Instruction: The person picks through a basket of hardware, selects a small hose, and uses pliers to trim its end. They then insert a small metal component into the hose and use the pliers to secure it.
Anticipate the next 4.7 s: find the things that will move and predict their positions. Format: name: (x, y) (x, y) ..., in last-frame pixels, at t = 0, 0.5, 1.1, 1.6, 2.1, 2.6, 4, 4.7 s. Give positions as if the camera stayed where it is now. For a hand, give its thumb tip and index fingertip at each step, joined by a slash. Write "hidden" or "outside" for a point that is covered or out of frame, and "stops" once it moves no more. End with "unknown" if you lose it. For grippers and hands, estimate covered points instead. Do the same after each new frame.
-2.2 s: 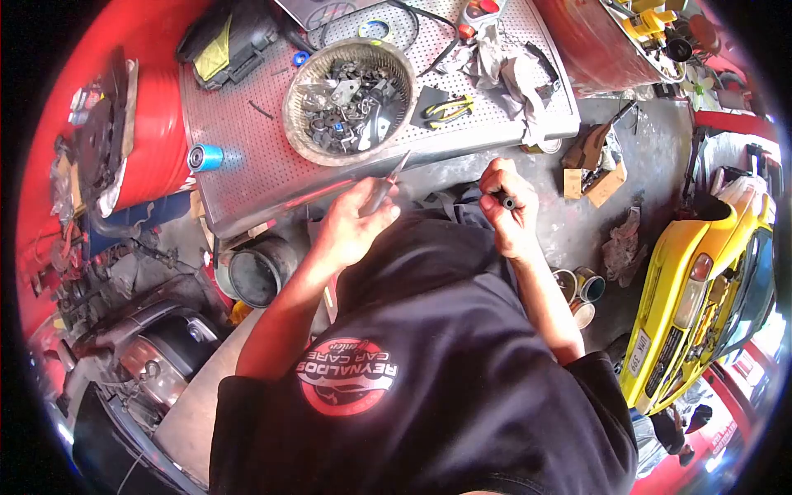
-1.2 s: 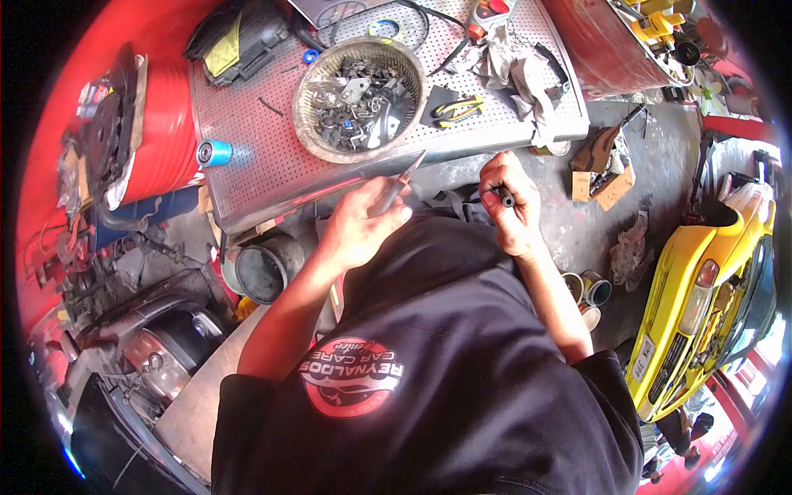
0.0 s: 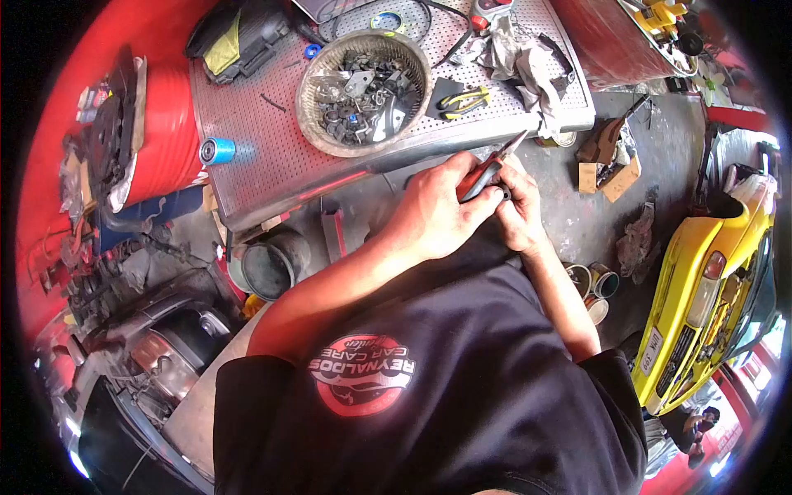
red-handled needle-nose pliers: (494, 163) (481, 162) (445, 203) (439, 209) (442, 215) (445, 230) (441, 244) (450, 240)
short black rubber hose: (504, 193) (505, 182) (492, 201) (481, 202) (481, 206) (477, 223) (489, 238) (480, 232)
left hand: (491, 195)/(480, 172) (469, 185)/(471, 150) (439, 207)/(421, 218) (438, 207)/(420, 232) (440, 210)/(424, 237) (440, 233)/(424, 246) (429, 258)/(438, 242) (423, 264)/(431, 234)
right hand: (488, 199)/(484, 173) (492, 191)/(496, 180) (486, 216)/(500, 193) (476, 214)/(491, 198) (473, 220)/(484, 200) (475, 238)/(480, 215) (491, 250)/(496, 223) (474, 226)/(487, 249)

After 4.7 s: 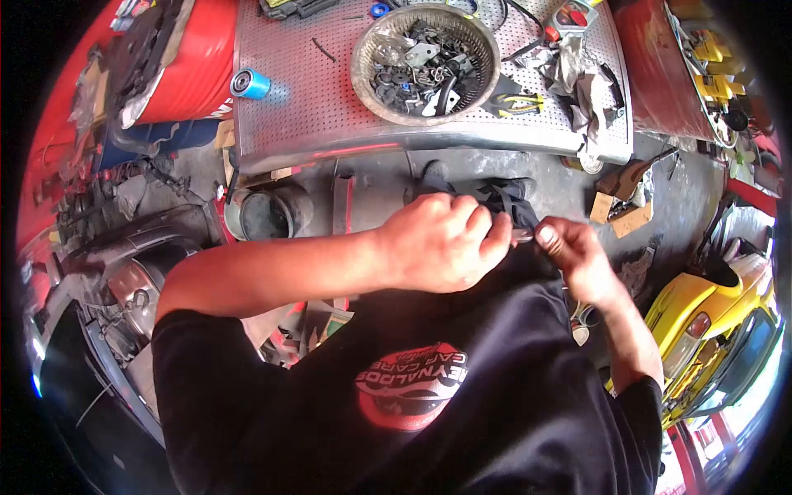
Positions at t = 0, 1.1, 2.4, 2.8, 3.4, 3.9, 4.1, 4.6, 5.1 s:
red-handled needle-nose pliers: (514, 235) (522, 220) (538, 10) (607, 191) (593, 150) (592, 148) (588, 151) stops
short black rubber hose: (537, 235) (550, 226) (698, 228) (709, 218) (713, 208) (713, 211) (713, 210) (711, 209) (698, 190)
left hand: (479, 253)/(497, 225) (510, 250)/(526, 205) (543, 48)/(529, 5) (606, 204)/(603, 181) (595, 166)/(588, 144) (593, 166)/(586, 144) stops
right hand: (537, 228)/(537, 253) (554, 214)/(540, 236) (705, 236)/(691, 227) (702, 219)/(704, 209) (706, 205)/(709, 195) (707, 208)/(710, 195) (706, 208)/(710, 195) (704, 207)/(707, 193) (695, 197)/(693, 174)

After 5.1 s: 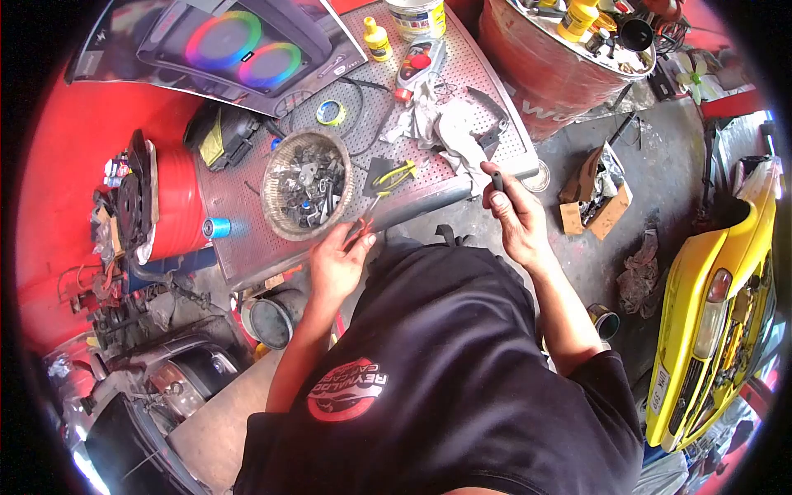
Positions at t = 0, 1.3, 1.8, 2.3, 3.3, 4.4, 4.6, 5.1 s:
red-handled needle-nose pliers: (363, 228) (374, 227) (375, 228) (375, 232) (376, 234) (376, 232) (377, 233) (399, 230)
short black rubber hose: (497, 181) (516, 211) (517, 204) (524, 213) (513, 209) (500, 213) (500, 212) (507, 213)
left hand: (370, 236)/(359, 223) (379, 240)/(370, 230) (380, 241)/(370, 233) (381, 245)/(370, 236) (382, 246)/(372, 237) (381, 244)/(371, 237) (381, 244)/(371, 239) (404, 243)/(400, 234)
right hand: (490, 194)/(483, 168) (529, 206)/(513, 227) (530, 196)/(514, 219) (536, 209)/(521, 233) (507, 224)/(499, 206) (482, 223)/(493, 204) (482, 223)/(493, 204) (500, 229)/(498, 211)

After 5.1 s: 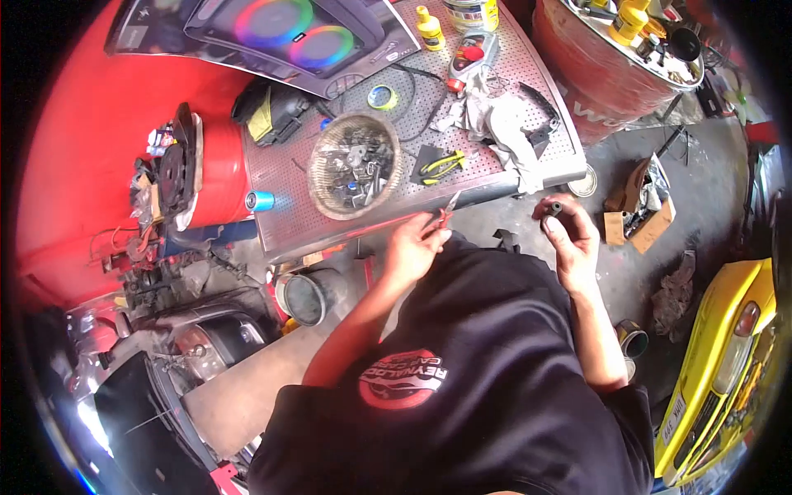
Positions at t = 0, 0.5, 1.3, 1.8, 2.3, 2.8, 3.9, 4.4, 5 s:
short black rubber hose: (552, 209) (529, 308) (494, 402) (506, 449) (532, 448) (480, 428) (472, 429) stops
left hand: (447, 230)/(444, 221) (450, 171)/(448, 164) (507, 384)/(512, 384) (511, 450)/(515, 451) (537, 450)/(538, 446) (517, 384)/(527, 369) (509, 379)/(516, 369) stops
right hand: (544, 225)/(543, 206) (529, 253)/(527, 234) (488, 399)/(497, 400) (501, 448)/(509, 449) (529, 449)/(533, 447) (479, 428)/(478, 428) (474, 428)/(470, 431) stops

